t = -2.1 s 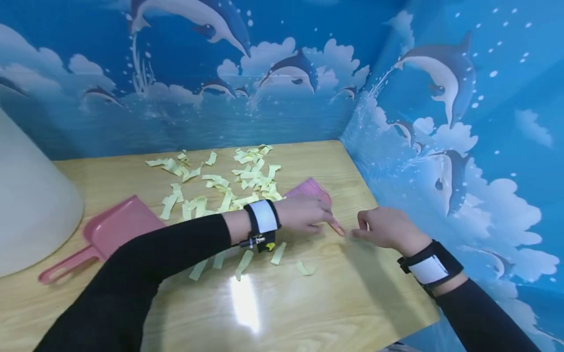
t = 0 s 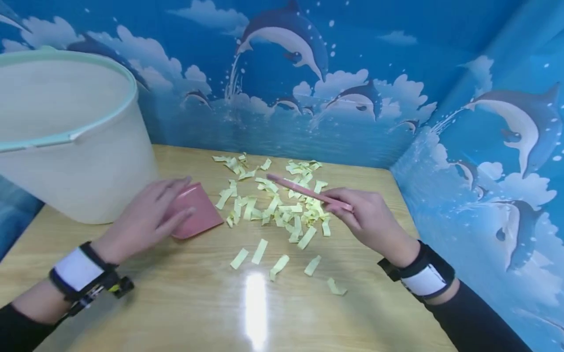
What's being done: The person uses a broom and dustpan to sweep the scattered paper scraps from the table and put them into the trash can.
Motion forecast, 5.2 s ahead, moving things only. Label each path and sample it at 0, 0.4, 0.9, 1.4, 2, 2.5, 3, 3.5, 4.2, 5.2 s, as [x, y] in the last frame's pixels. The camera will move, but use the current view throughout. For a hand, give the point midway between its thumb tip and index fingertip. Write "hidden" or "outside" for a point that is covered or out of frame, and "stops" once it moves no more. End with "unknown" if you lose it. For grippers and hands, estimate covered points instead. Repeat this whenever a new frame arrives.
small pink hand broom: [300, 190] [237, 230] [292, 245] [331, 251] [303, 220] [276, 246] [288, 228] [279, 240] [246, 244] [242, 263]
pink dustpan: [191, 213] [177, 214] [166, 246] [211, 263] [227, 263] [231, 263] [228, 265] [229, 265] [230, 271] [226, 277]
right hand: [321, 202] [254, 242] [310, 262] [335, 254] [311, 233] [290, 258] [300, 238] [294, 254] [267, 262] [257, 273]

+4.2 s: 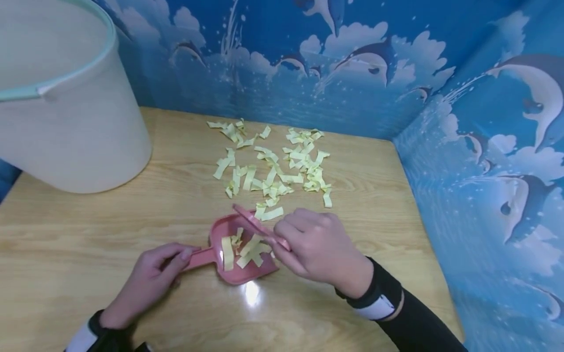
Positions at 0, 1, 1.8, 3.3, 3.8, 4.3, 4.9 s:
small pink hand broom: [254, 223] [249, 243] [310, 224] [328, 231] [321, 223] [256, 177] [263, 204]
pink dustpan: [236, 250] [234, 256] [225, 248] hidden hidden [131, 188] [185, 239]
left hand: [192, 252] [191, 261] [170, 249] unknown
right hand: [277, 242] [267, 253] [335, 227] [351, 227] [342, 222] [270, 191] [273, 220]

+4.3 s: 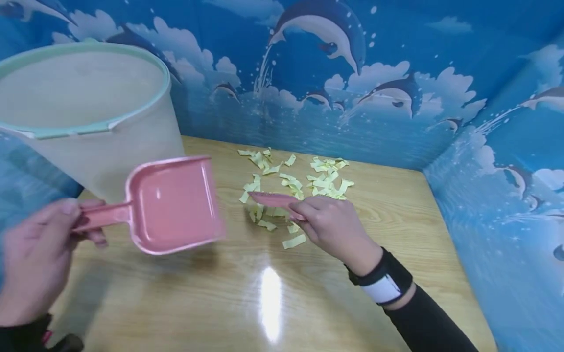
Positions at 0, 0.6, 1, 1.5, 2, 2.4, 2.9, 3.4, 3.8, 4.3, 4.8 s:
small pink hand broom: [276, 201] [282, 227] [300, 218] [293, 235] [290, 218] [277, 240] [323, 236] [298, 244] [277, 235] [278, 241] [257, 239]
pink dustpan: [167, 206] [209, 256] [218, 262] [229, 260] [227, 260] [223, 261] [230, 263] [238, 264] [242, 265] stops
left hand: [83, 205] [157, 250] [168, 254] [181, 251] [180, 251] [175, 252] [183, 251] [194, 253] [196, 253] [200, 256] [200, 257]
right hand: [288, 215] [291, 244] [311, 236] [303, 249] [299, 234] [286, 253] [340, 255] [308, 254] [294, 240] [287, 250] [275, 253]

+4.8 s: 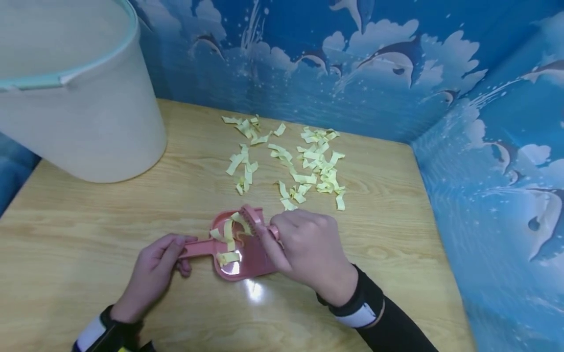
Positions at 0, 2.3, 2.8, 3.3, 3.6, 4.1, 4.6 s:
small pink hand broom: [254, 222] [333, 239] [336, 236] [313, 191] [302, 200] [302, 197] [289, 218]
pink dustpan: [236, 245] hidden hidden [173, 198] [217, 235] [224, 236] [234, 234]
right hand: [274, 237] [356, 238] [361, 235] [334, 208] [314, 214] [319, 214] [306, 226]

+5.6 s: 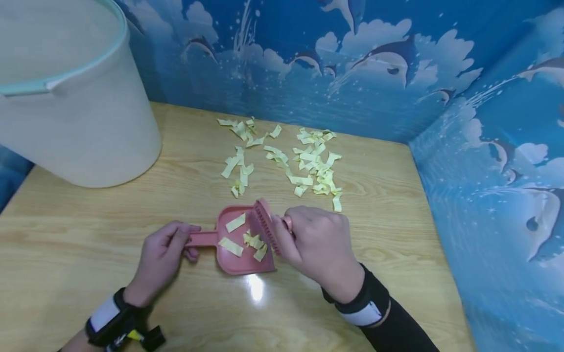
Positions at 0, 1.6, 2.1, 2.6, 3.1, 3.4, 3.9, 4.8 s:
small pink hand broom: [269, 226] [314, 231] [308, 227] [272, 167] [228, 159] [239, 182] [239, 171] [274, 197]
pink dustpan: [240, 240] hidden hidden [158, 218] [194, 228] [194, 227] [192, 224] [203, 225]
right hand: [287, 229] [333, 227] [325, 223] [284, 175] [240, 165] [253, 188] [252, 177] [274, 193]

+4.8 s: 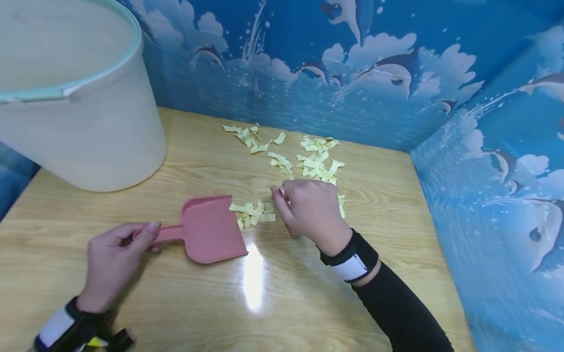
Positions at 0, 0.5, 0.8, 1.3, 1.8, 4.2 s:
small pink hand broom: [281, 203] [239, 205] [261, 205] [301, 208] [274, 212] [322, 207]
pink dustpan: [209, 230] [222, 232] [228, 232] [228, 230] [232, 231] hidden
left hand: [156, 226] [172, 228] [178, 228] [177, 225] [182, 227] unknown
right hand: [281, 199] [248, 210] [278, 204] [316, 200] [292, 205] [338, 214]

